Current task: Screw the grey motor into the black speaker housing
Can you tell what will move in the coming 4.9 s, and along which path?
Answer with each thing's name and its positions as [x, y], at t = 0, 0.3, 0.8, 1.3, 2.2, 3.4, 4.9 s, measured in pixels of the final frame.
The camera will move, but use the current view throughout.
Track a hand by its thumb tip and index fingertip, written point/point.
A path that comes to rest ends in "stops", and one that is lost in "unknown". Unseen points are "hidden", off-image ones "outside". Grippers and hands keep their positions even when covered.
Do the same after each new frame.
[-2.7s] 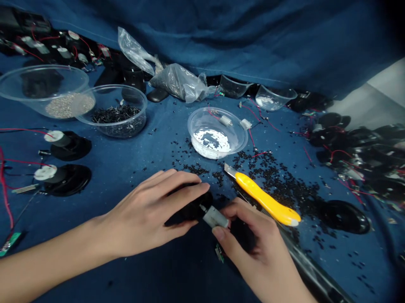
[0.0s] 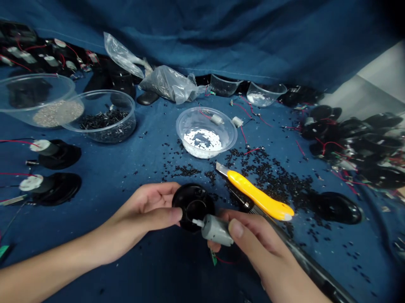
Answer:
grey motor with wires: [217, 230] [222, 236] [218, 233] [201, 237] [207, 226] [213, 214] [210, 217]
round black speaker housing: [193, 207] [187, 209] [177, 209] [178, 204] [180, 193] [190, 197] [192, 205]
left hand: [194, 213]/[196, 210] [192, 213]/[196, 199] [182, 214]/[184, 190] [183, 210]/[184, 187] [187, 203]/[185, 194] [190, 212]/[203, 200] [186, 224]/[203, 203]
right hand: [228, 218]/[216, 219] [234, 223]/[212, 225] [230, 227]/[212, 240] [203, 238]/[205, 243] [209, 225]/[206, 235] [218, 204]/[207, 232] [210, 218]/[209, 237]

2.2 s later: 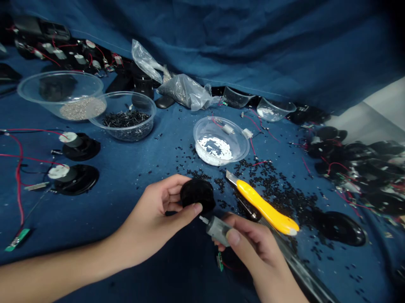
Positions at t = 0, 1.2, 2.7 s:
grey motor with wires: [220, 231] [227, 219] [223, 222]
round black speaker housing: [197, 195] [208, 200] [208, 208]
left hand: [204, 205]/[202, 197] [207, 215]/[221, 205] [201, 226]/[220, 207]
right hand: [224, 229]/[217, 240] [235, 209]/[219, 237] [225, 223]/[219, 241]

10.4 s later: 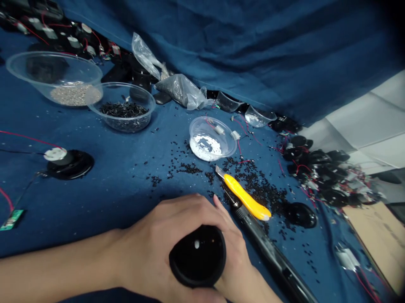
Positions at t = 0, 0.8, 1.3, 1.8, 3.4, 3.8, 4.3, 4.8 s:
round black speaker housing: [197, 256] [180, 228] [178, 184] [191, 208] [187, 201] [194, 215] [201, 207] [203, 203]
left hand: outside/[245, 239] [220, 281]/[224, 207] [176, 172]/[206, 176] [200, 226]/[214, 201] [203, 227]/[206, 201] [212, 252]/[214, 209] [212, 233]/[219, 200] [216, 224]/[215, 196]
right hand: [196, 246]/[188, 227] [203, 257]/[204, 222] [214, 196]/[209, 192] [222, 182]/[219, 185] [220, 192]/[216, 198] [219, 186]/[217, 184] [229, 188]/[228, 193] [231, 194]/[229, 198]

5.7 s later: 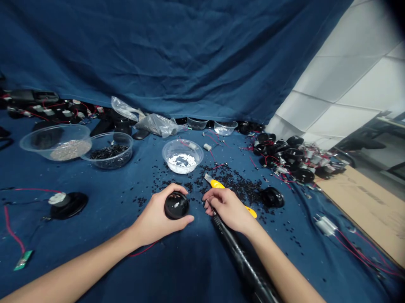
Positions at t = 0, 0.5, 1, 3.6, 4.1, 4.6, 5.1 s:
round black speaker housing: [176, 205] [177, 207] [176, 207] [181, 230] [180, 232] [177, 224] [165, 263]
black electric screwdriver: [244, 263] [244, 263] [244, 263] hidden hidden [240, 256] [240, 302]
left hand: [190, 217]/[186, 197] [190, 219]/[187, 198] [190, 218]/[187, 197] [182, 228]/[191, 224] [179, 233]/[191, 227] [174, 227]/[189, 218] [164, 264]/[179, 249]
right hand: [201, 196]/[202, 202] [208, 201]/[205, 202] [214, 202]/[206, 203] unknown

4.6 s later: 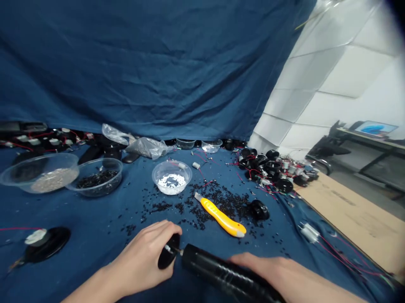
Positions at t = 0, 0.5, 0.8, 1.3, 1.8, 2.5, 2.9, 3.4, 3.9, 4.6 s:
round black speaker housing: [168, 251] [155, 291] [150, 286] [142, 277] [145, 273] outside outside outside stops
black electric screwdriver: [231, 278] outside outside [255, 296] [260, 290] [263, 297] outside outside outside outside
left hand: [165, 255]/[180, 243] [154, 300]/[170, 280] [157, 302]/[164, 268] [159, 287]/[157, 254] [158, 280]/[160, 249] [168, 292]/[174, 275] [195, 264]/[186, 254] [190, 257]/[189, 254] [179, 258]/[184, 255] [171, 260]/[177, 261]
right hand: outside/[232, 294] outside outside outside/[250, 275] outside/[249, 266] outside/[251, 273] outside/[261, 291] outside/[260, 295] outside outside

